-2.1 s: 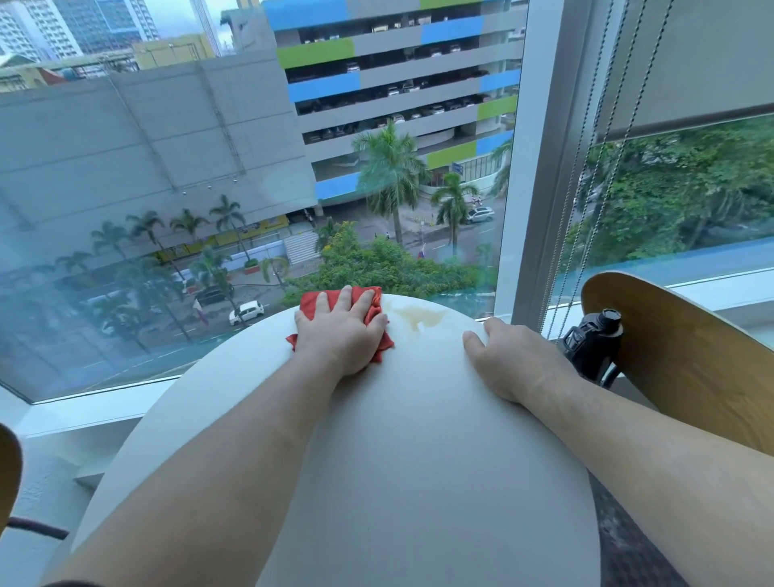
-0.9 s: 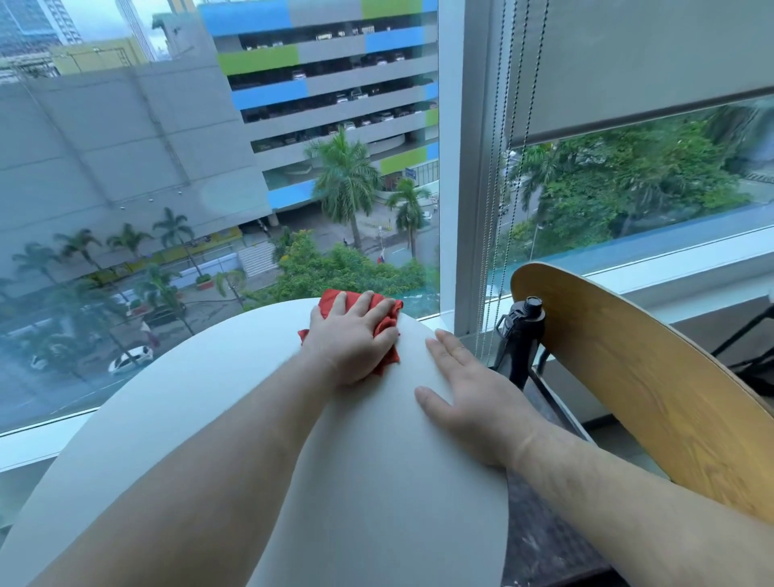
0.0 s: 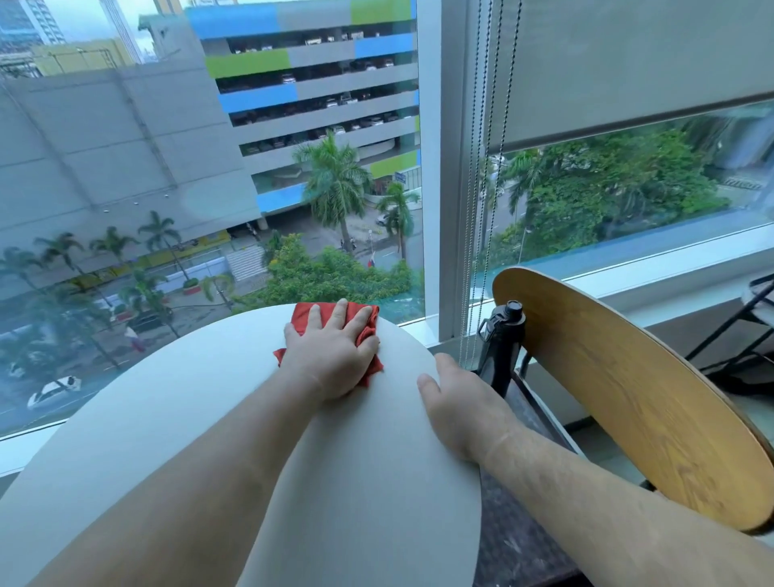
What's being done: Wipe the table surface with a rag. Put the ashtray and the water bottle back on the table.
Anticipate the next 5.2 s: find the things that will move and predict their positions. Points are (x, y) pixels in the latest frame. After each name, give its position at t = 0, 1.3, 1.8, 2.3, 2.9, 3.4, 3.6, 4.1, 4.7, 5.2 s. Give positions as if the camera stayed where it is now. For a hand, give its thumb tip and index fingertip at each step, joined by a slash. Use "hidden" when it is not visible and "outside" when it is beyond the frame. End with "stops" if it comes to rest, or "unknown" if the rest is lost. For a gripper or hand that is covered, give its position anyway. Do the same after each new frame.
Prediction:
red rag: (331, 343) (379, 436) (350, 520) outside outside outside outside (572, 511) (549, 550) (537, 539)
left hand: (375, 334)/(370, 302) (428, 458)/(427, 398) unknown
right hand: (427, 371)/(434, 376) (449, 376)/(429, 387) (445, 367)/(437, 367) (418, 425)/(424, 419) outside outside outside/(537, 576) (680, 573)/(634, 523) (589, 531)/(583, 508) (586, 539)/(570, 530)

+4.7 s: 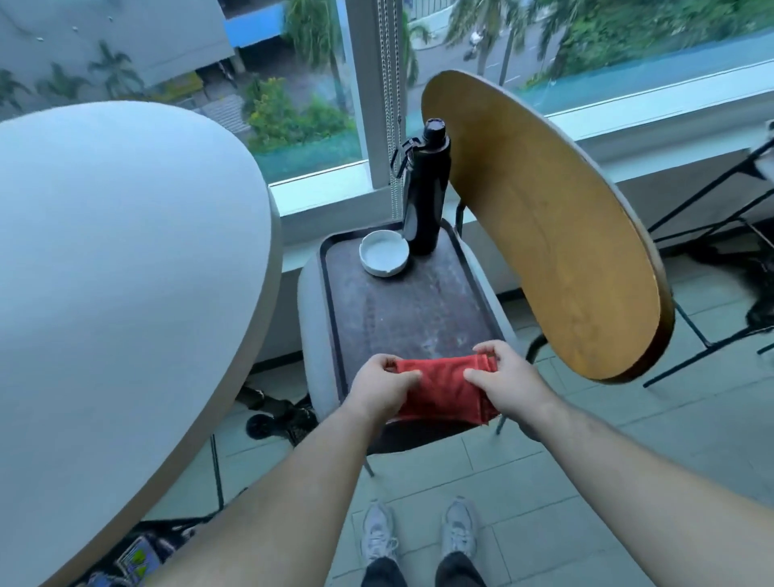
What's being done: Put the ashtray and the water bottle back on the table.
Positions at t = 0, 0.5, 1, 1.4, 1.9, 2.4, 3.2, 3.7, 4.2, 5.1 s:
white round ashtray: (383, 253) (383, 253) (383, 253) (383, 253) (383, 253) (377, 250) (383, 249) (304, 184) outside outside
left hand: (421, 379)/(411, 369) (416, 402)/(428, 384) (408, 360)/(413, 362) (410, 168)/(416, 184) (315, 128)/(301, 140) (308, 137)/(273, 153) (289, 124)/(283, 138) (235, 158)/(244, 151) outside outside
right hand: (467, 375)/(470, 355) (470, 382)/(458, 374) (449, 339)/(445, 346) (453, 220)/(443, 232) (386, 238)/(386, 235) (364, 269)/(371, 230) (366, 266)/(378, 215) (226, 237)/(246, 106) outside outside

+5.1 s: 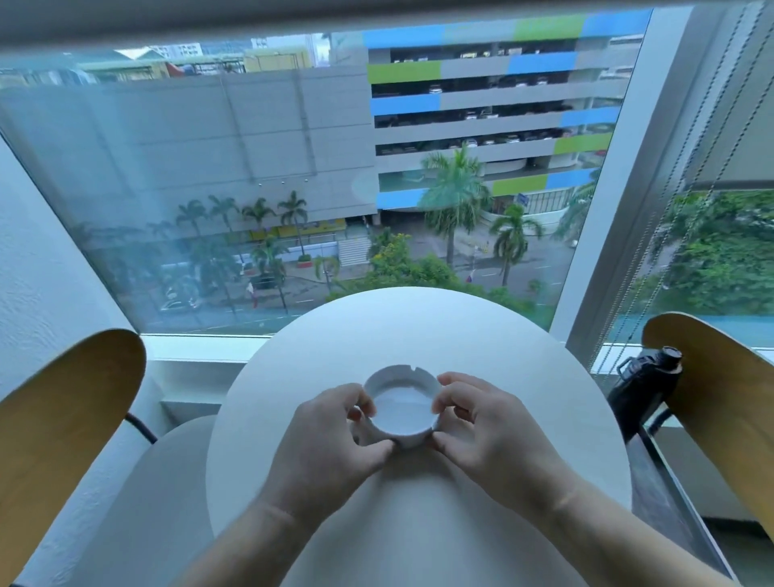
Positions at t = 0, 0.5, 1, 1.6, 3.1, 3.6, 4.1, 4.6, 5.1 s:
white round ashtray: (402, 403) (379, 333) (375, 304) (377, 303) (366, 305) stops
black water bottle: (637, 395) (637, 395) (637, 395) (637, 395) (637, 395) (643, 396) (657, 408) (730, 356) (583, 306)
left hand: (391, 449)/(371, 425) (366, 359)/(353, 346) (363, 324)/(353, 310) (364, 325)/(352, 304) (642, 357)/(631, 356) (631, 352)/(607, 355) (628, 344)/(615, 347) (771, 357)/(720, 338) (562, 277)/(591, 308)
right hand: (435, 438)/(437, 419) (401, 356)/(401, 342) (393, 323)/(393, 308) (391, 324)/(400, 294) (686, 425)/(683, 421) (644, 398)/(671, 372) (652, 391)/(678, 373) (770, 278)/(749, 297) (698, 255)/(636, 270)

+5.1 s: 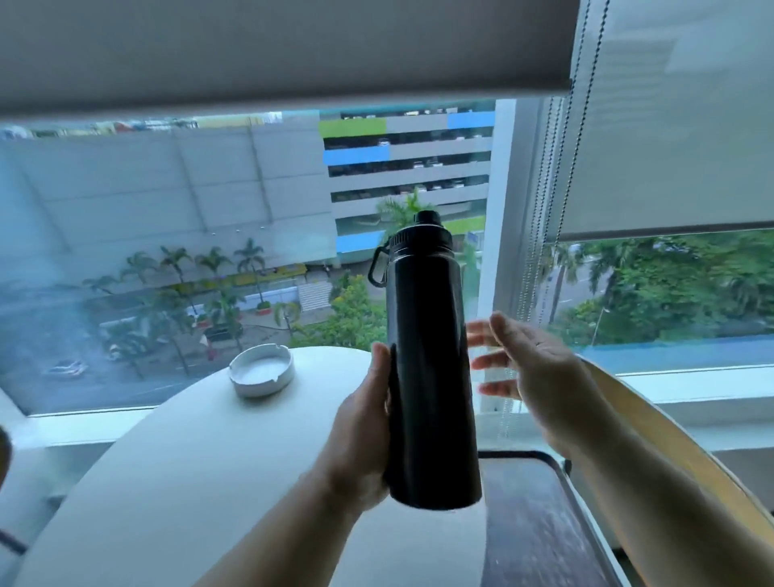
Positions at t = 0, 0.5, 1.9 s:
black water bottle: (429, 367) (224, 385) (313, 306)
left hand: (389, 346)/(436, 368) (196, 402)/(271, 393) (244, 398)/(230, 373)
right hand: (501, 318)/(466, 331) (260, 459)/(285, 425) (291, 371)/(321, 339)

